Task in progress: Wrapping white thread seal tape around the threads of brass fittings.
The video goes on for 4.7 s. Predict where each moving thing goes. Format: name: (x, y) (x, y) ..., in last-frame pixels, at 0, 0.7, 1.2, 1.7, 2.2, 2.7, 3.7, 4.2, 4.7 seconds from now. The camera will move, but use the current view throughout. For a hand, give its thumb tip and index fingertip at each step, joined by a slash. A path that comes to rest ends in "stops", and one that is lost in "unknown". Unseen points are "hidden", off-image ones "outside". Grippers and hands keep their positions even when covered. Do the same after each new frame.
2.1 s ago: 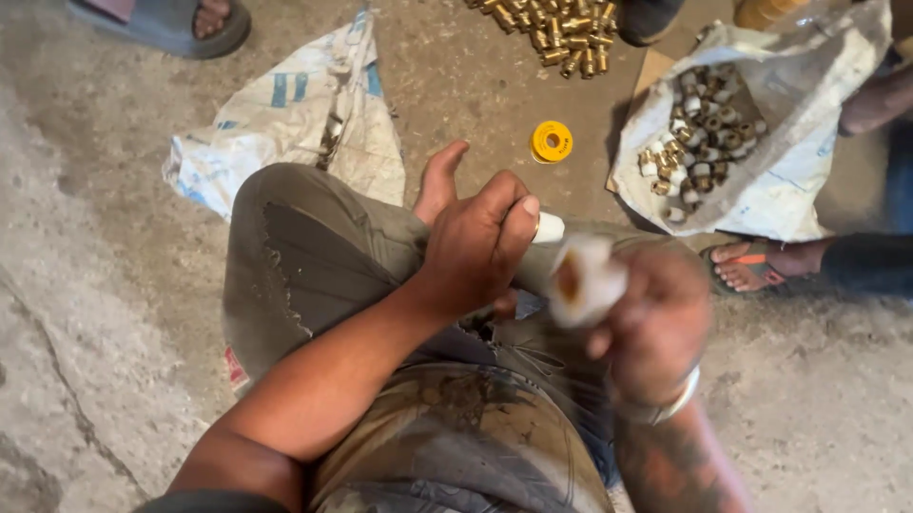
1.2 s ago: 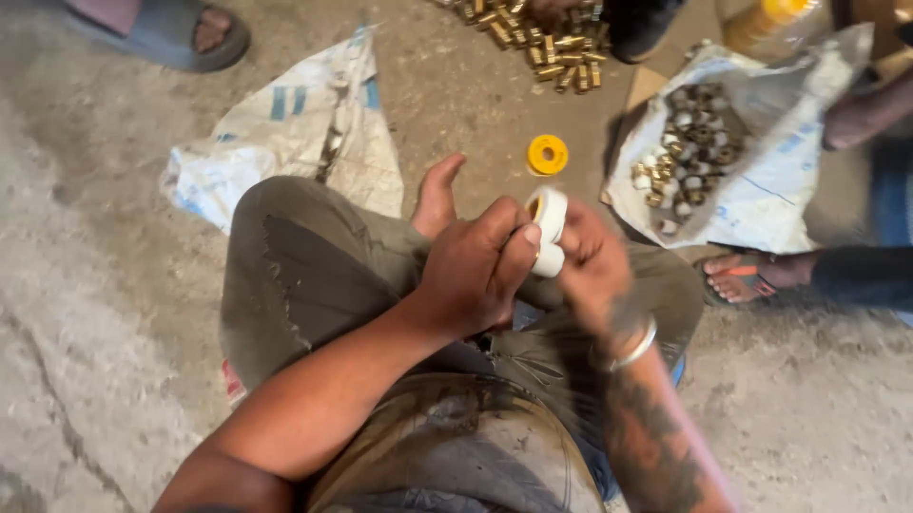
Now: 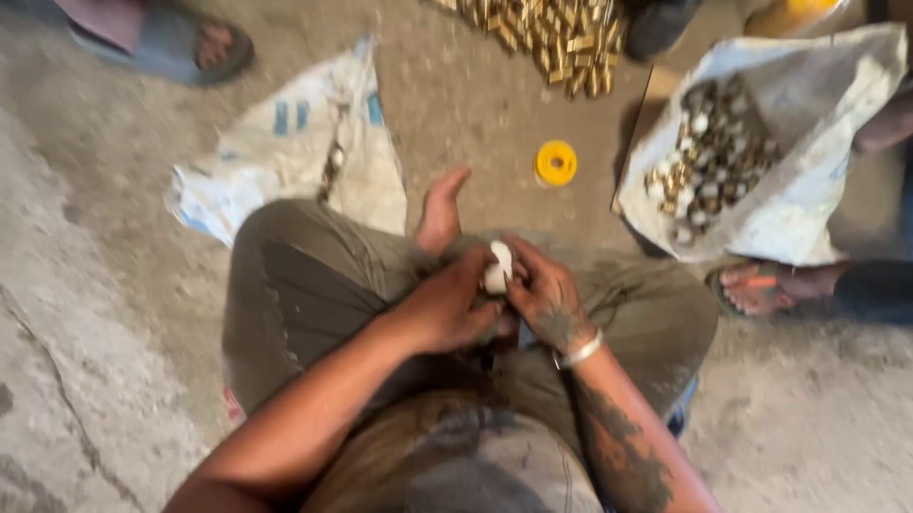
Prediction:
white thread seal tape roll: (501, 261) (497, 301) (490, 301) (489, 310) (481, 309) (468, 345) hidden hidden hidden
brass threaded fitting: (492, 279) (477, 276) (470, 276) (471, 280) (457, 268) (466, 226) hidden hidden hidden
left hand: (495, 307)/(498, 267) (482, 289)/(479, 269) (481, 289)/(466, 266) (479, 293)/(469, 279) (462, 276)/(458, 265) (471, 240)/(477, 194) (435, 79)/(420, 56) outside (434, 67)/(446, 66)
right hand: (509, 282)/(502, 237) (493, 291)/(482, 282) (482, 290)/(478, 288) (479, 287)/(480, 294) (471, 284)/(469, 296) (459, 323)/(460, 333) unknown

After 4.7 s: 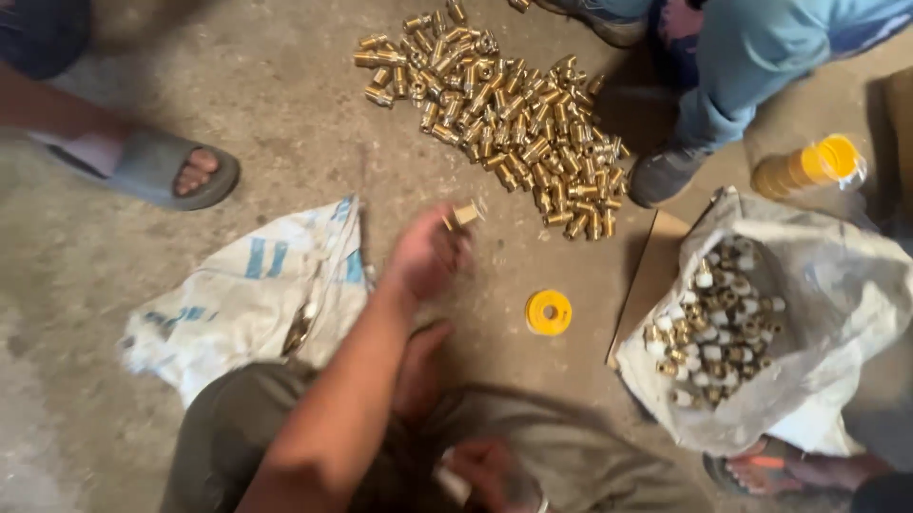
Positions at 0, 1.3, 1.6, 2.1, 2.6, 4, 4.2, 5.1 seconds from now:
white thread seal tape roll: hidden (504, 445) (498, 453) (487, 450) outside outside outside outside
brass threaded fitting: (462, 217) (476, 502) (473, 497) (490, 491) (480, 477) outside outside outside
left hand: (440, 205)/(453, 205) outside/(477, 468) outside/(493, 486) (474, 491)/(497, 481) (465, 481)/(480, 465) outside outside outside

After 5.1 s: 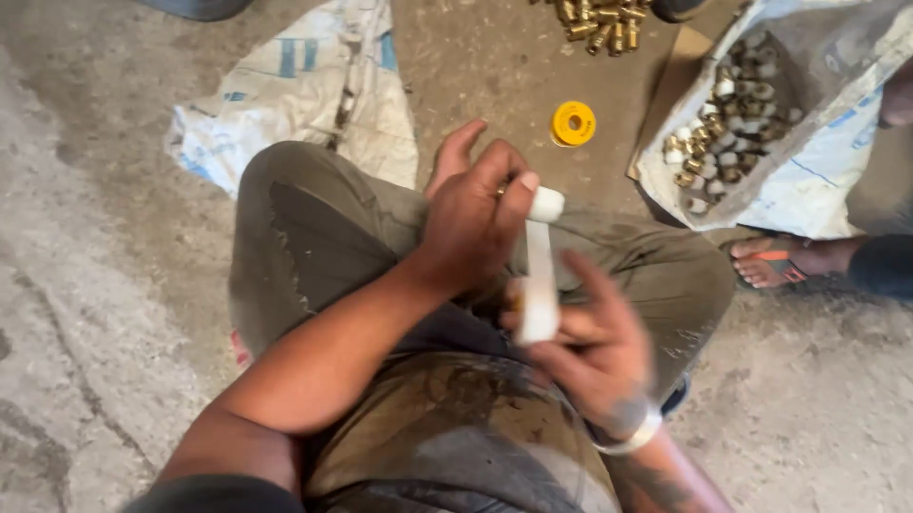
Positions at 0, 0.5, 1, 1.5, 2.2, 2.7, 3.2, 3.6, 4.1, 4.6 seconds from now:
white thread seal tape roll: (535, 309) (510, 291) (564, 203) (576, 188) (598, 211) (528, 236) (488, 276) (495, 267) (498, 261) (501, 254)
brass threaded fitting: (535, 202) (552, 206) (577, 244) (558, 254) (541, 244) (512, 242) (479, 259) (476, 240) (483, 235) (485, 231)
left hand: (533, 184)/(527, 184) (539, 193)/(532, 193) (566, 221)/(558, 222) (548, 235)/(539, 241) (536, 221)/(528, 222) (507, 225)/(508, 234) (480, 271)/(468, 241) (481, 250)/(477, 233) (489, 254)/(482, 223) (490, 243)/(484, 228)
right hand: (541, 338)/(562, 259) (518, 299)/(528, 248) (555, 248)/(558, 200) (585, 224)/(578, 172) (638, 243)/(621, 187) (532, 261)/(535, 209) (481, 273)/(471, 252) (491, 250)/(489, 244) (498, 248)/(492, 241) (504, 235)/(494, 230)

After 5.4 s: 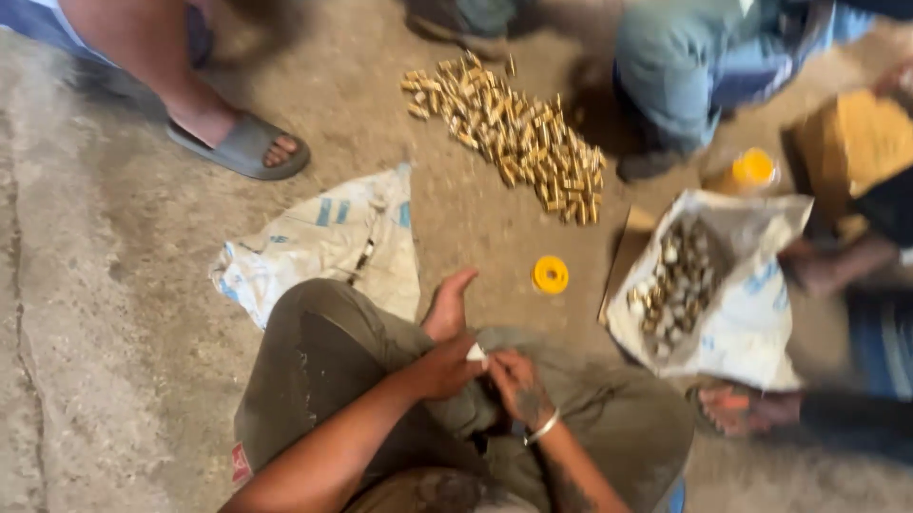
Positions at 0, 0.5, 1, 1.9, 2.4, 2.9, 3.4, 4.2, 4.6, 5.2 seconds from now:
white thread seal tape roll: (485, 386) (479, 378) (456, 442) hidden hidden hidden (475, 407) (490, 360) (490, 354) (490, 389)
brass threaded fitting: (476, 356) (445, 330) (489, 368) hidden hidden hidden hidden hidden hidden hidden
brass threaded fitting: hidden (507, 192) (507, 192) (507, 192) (493, 208) (479, 223) (508, 248) (474, 375) (469, 376) (473, 355)
left hand: (484, 373)/(481, 360) (447, 334)/(438, 328) (488, 377)/(487, 361) (493, 239)/(487, 222) (488, 210)/(485, 198) (471, 242)/(470, 230) (497, 266)/(499, 269) (478, 397)/(480, 342) (482, 394)/(497, 363) (474, 359)/(490, 354)
right hand: (489, 365)/(485, 369) (482, 378)/(474, 389) (461, 437)/(454, 452) unknown

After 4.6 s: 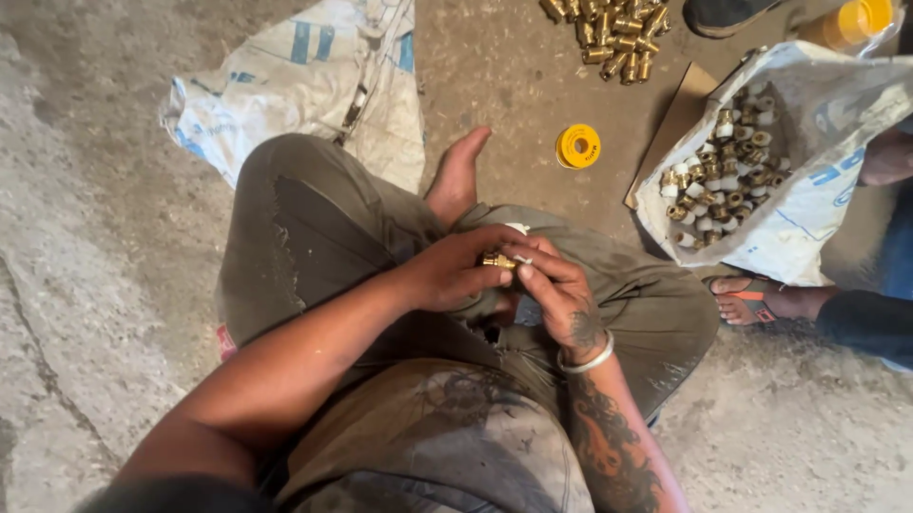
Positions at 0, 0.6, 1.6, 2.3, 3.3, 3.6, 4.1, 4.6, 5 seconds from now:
white thread seal tape roll: (516, 231) (512, 270) (558, 231) (562, 331) (505, 300) (631, 289) (553, 335) (516, 326) (561, 235)
brass threaded fitting: (499, 262) (508, 234) (504, 293) (506, 239) (534, 268) (514, 269) (523, 264) (534, 268) (541, 301)
left hand: (505, 276)/(524, 242) (498, 236)/(515, 230) (523, 298)/(519, 301) (508, 226)/(493, 214) (526, 247)/(512, 247) (520, 253)/(505, 248) (522, 251)/(507, 242) (531, 256)/(517, 245) (542, 283)/(528, 275)
right hand: (525, 270)/(508, 254) (498, 290)/(519, 226) (560, 264)/(569, 199) (564, 364)/(577, 313) (504, 326)/(513, 277) (604, 330)/(640, 264) (565, 363)/(591, 281) (517, 355)/(540, 282) (556, 286)/(558, 234)

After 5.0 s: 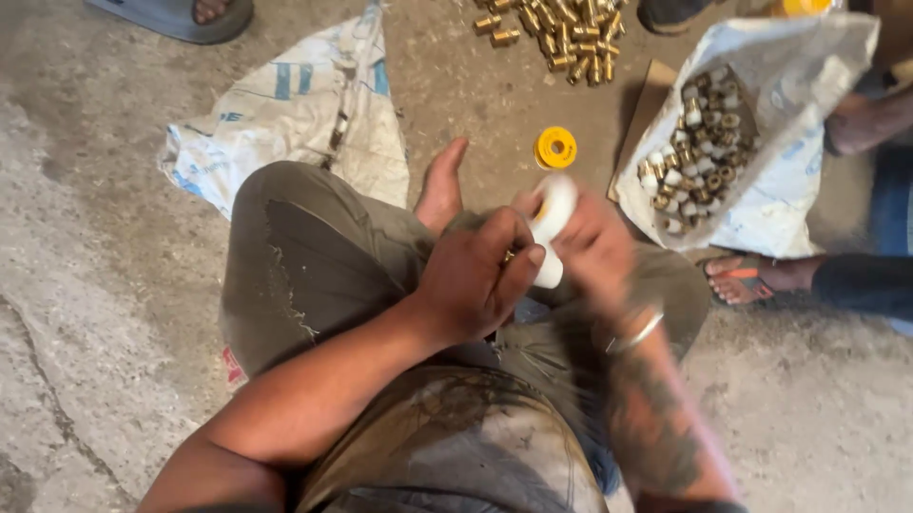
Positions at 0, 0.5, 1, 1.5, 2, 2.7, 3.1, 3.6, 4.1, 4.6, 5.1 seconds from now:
white thread seal tape roll: (552, 207) (595, 184) (582, 242) (509, 234) (497, 261) (482, 292) (481, 289) (467, 305) (462, 331) (460, 316) hidden
brass threaded fitting: (536, 266) (528, 265) (521, 251) (499, 250) (473, 267) (465, 248) (470, 241) (451, 169) (573, 208) hidden hidden
left hand: (536, 249)/(523, 246) (531, 244)/(517, 245) (525, 226)/(508, 221) (497, 250)/(494, 239) (485, 282)/(478, 265) (469, 254)/(462, 242) (484, 243)/(476, 217) (463, 172)/(446, 157) (560, 215)/(557, 208) (503, 110)/(505, 98) (490, 75)/(486, 68)
right hand: (552, 256)/(549, 207) (601, 242)/(602, 174) (586, 273)/(582, 232) (519, 263)/(519, 206) (488, 271)/(476, 262) (479, 268)/(468, 276) (483, 261)/(468, 264) (462, 291)/(456, 301) (445, 313)/(443, 319) (443, 310)/(440, 321) unknown

